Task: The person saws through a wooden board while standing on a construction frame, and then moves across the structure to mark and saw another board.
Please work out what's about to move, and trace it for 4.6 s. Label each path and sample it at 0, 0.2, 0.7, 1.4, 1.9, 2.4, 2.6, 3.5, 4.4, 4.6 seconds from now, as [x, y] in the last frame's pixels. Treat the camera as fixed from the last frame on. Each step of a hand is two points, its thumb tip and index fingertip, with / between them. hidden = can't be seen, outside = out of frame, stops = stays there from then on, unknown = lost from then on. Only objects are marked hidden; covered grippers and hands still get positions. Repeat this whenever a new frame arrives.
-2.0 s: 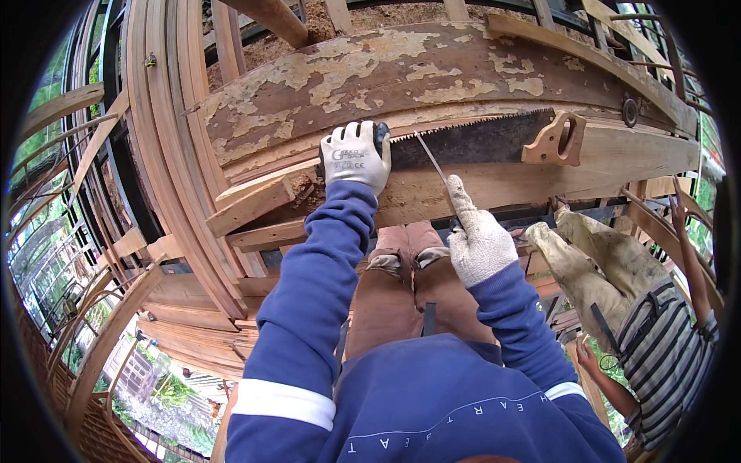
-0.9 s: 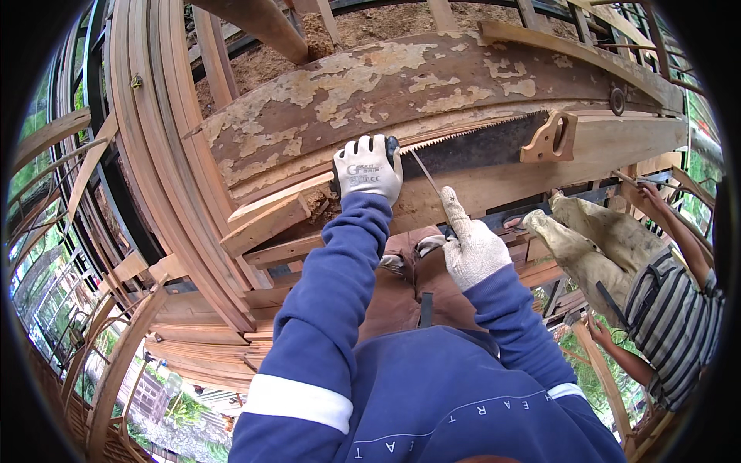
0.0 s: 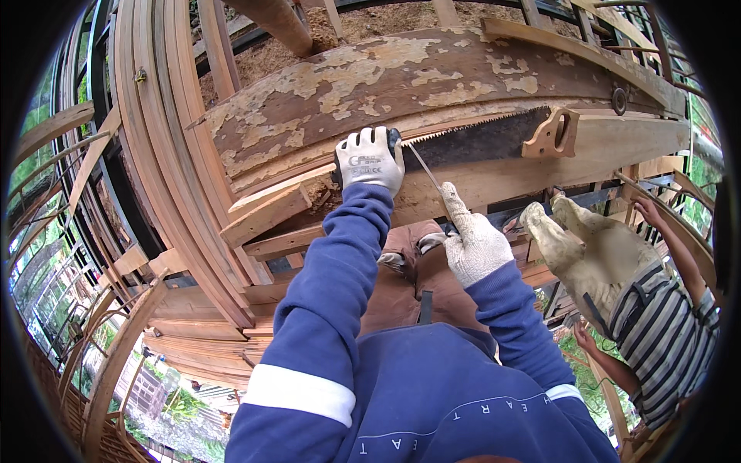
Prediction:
thin metal file with wooden handle: [440, 190] [437, 189] [417, 133] [431, 190] [406, 155] [483, 199] [453, 200] [407, 148] [413, 159] [412, 191]
left hand: [394, 142]/[383, 134] [395, 142]/[383, 135] [392, 140]/[381, 129] [385, 138]/[372, 118] [387, 137]/[372, 118] [371, 129]/[361, 115] [359, 135]/[343, 123] [372, 141]/[358, 136] stops
right hand: [455, 235]/[451, 186] [449, 235]/[445, 185] [437, 179]/[435, 129] [445, 237]/[438, 188] [417, 203]/[417, 156] [490, 241]/[499, 198] [468, 247]/[467, 203] [431, 192]/[421, 144] [432, 210]/[426, 164] [432, 239]/[425, 194]

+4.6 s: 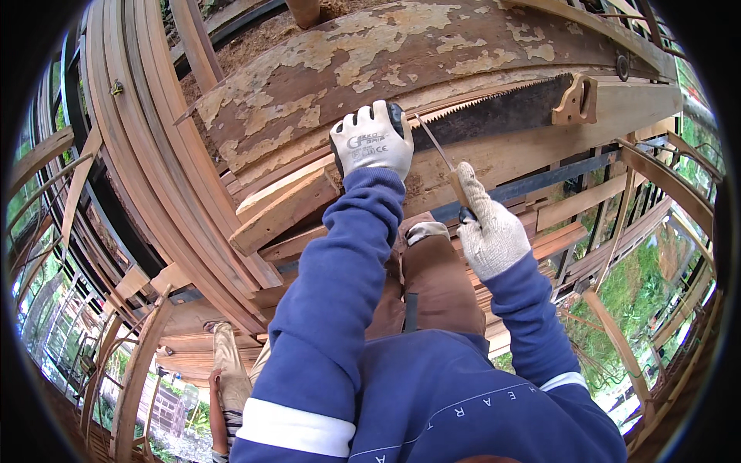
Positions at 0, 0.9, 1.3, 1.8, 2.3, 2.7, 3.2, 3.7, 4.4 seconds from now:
hand saw with dark blade and wooden handle: [491, 116] [494, 116] [496, 116] [494, 115] [494, 113] [495, 115] [495, 116] [489, 110] [465, 82]
thin metal file with wooden handle: [450, 167] [452, 169] [431, 135] [440, 181] [436, 139] [438, 175] [429, 120] [513, 295] [534, 263]
left hand: [398, 117]/[381, 111] [400, 118]/[383, 111] [397, 119]/[382, 104] [391, 118]/[373, 100] [387, 116]/[374, 101] [388, 109]/[376, 101] [384, 111]/[373, 98] [390, 117]/[365, 99] [370, 134]/[363, 118]
right hand: [476, 217]/[467, 169] [475, 224]/[470, 174] [453, 185]/[450, 135] [458, 232]/[457, 178] [456, 193]/[453, 142] [453, 224]/[456, 174] [454, 181]/[455, 123] [506, 304]/[514, 293] [521, 283]/[520, 282]

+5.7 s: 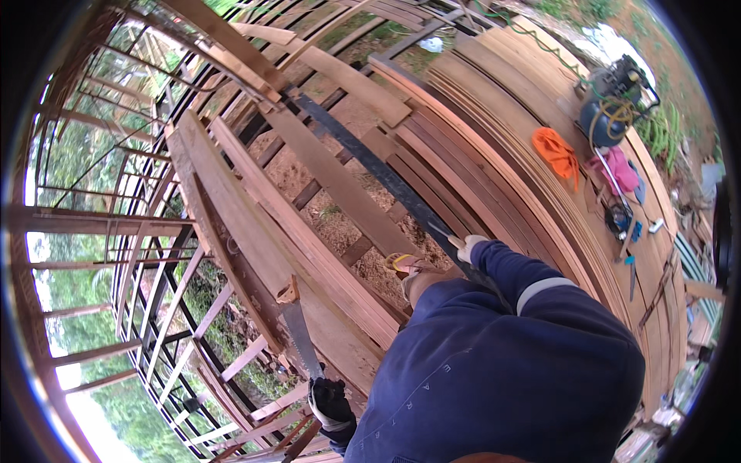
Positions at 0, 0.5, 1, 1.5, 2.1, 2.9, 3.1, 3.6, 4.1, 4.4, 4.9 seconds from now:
hand saw with dark blade and wooden handle: [299, 331] [372, 246] [501, 165] [566, 125] [608, 199] [606, 295] [565, 321] [509, 301] [522, 387] [518, 401] [488, 423]
thin metal file with wooden handle: [449, 237] [543, 280] [577, 215] hidden hidden hidden hidden hidden hidden hidden hidden
left hand: [332, 381]/[332, 384] [362, 295]/[366, 282] [483, 169]/[484, 177] [546, 111]/[543, 121] [614, 154]/[602, 158] [650, 261]/[635, 262] [627, 267]/[618, 260] [614, 296]/[613, 289] [595, 380]/[592, 375] [593, 376]/[595, 366] [575, 443]/[576, 439]
right hand: [463, 252]/[469, 248] [540, 294]/[540, 295] [570, 213]/[568, 218] [570, 198]/[568, 202] [558, 242]/[568, 272] [567, 306]/[570, 313] [561, 310]/[558, 318] [519, 287]/[512, 289] [519, 389]/[511, 388] [518, 402]/[512, 399] [526, 423]/[523, 419]

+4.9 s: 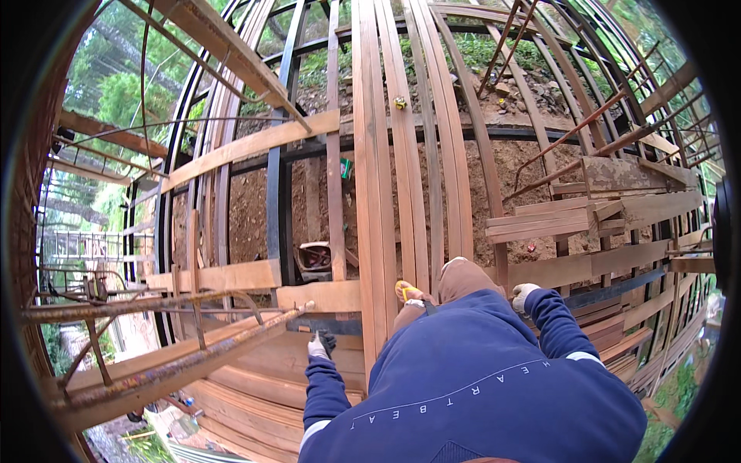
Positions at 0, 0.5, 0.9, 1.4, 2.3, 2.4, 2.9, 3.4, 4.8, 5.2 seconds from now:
hand saw with dark blade and wooden handle: [537, 262] [534, 219] [529, 186] [522, 125] [480, 16] [474, 8] hidden hidden outside outside
left hand: [325, 326]/[331, 328] [388, 234]/[389, 240] [380, 188]/[383, 195] [395, 118]/[395, 126] [421, 22]/[420, 25] [418, 16]/[417, 18] [397, 4]/[397, 7] outside outside outside
right hand: [520, 302]/[517, 299] [506, 293]/[506, 293] [541, 183]/[536, 183] [531, 133]/[527, 133] [487, 15]/[487, 18] [481, 8]/[482, 11] [468, 26]/[470, 31] [459, 9]/[462, 14] outside outside

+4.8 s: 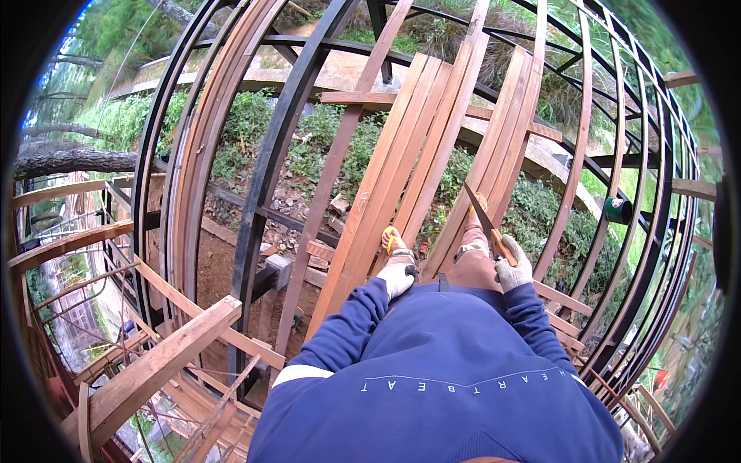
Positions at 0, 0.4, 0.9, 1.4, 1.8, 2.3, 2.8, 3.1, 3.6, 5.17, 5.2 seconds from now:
hand saw with dark blade and wooden handle: [484, 220] [505, 175] [505, 136] [432, 119] [420, 118] [425, 125] [424, 124] [423, 124] [422, 123] stops
left hand: [411, 274]/[411, 276] [446, 255]/[445, 258] [480, 221]/[484, 222] [408, 169]/[409, 173] [394, 144]/[387, 142] [391, 133]/[380, 126] stops
right hand: [499, 260]/[504, 240] [523, 207]/[522, 189] [522, 153]/[513, 131] [472, 131]/[471, 122] [452, 131]/[446, 118] [457, 136]/[447, 123] [457, 136]/[447, 123] [456, 136]/[445, 123] [455, 134]/[445, 122] [443, 134]/[434, 121] [446, 135]/[436, 122]

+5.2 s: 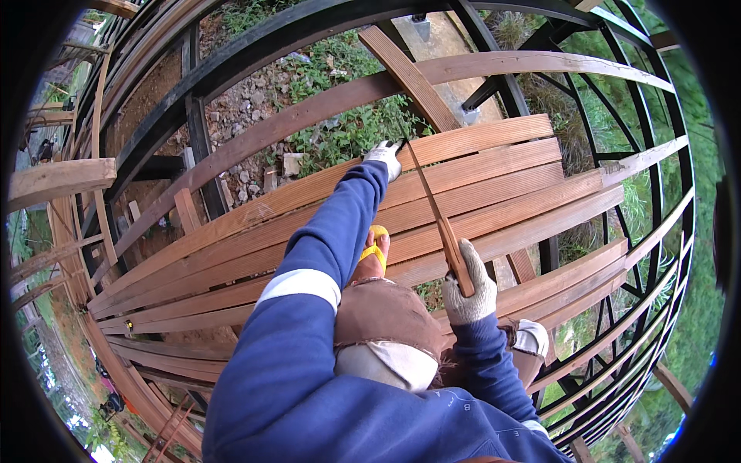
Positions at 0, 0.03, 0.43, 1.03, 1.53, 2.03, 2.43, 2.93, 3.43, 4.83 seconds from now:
hand saw with dark blade and wooden handle: [433, 203] [437, 209] [439, 205] [433, 189] [428, 180] [424, 173] [430, 191] [422, 176] [422, 169] [418, 159]
left hand: [395, 161]/[400, 141] [396, 161]/[400, 141] [380, 183]/[357, 152] unknown
right hand: [452, 272]/[465, 237] [454, 277]/[466, 243] [457, 272]/[468, 238] [456, 256]/[466, 225] [453, 248]/[461, 215] [446, 239]/[456, 208] [452, 255]/[462, 224] [448, 242]/[458, 210] [447, 239]/[459, 206] [451, 225]/[457, 190]

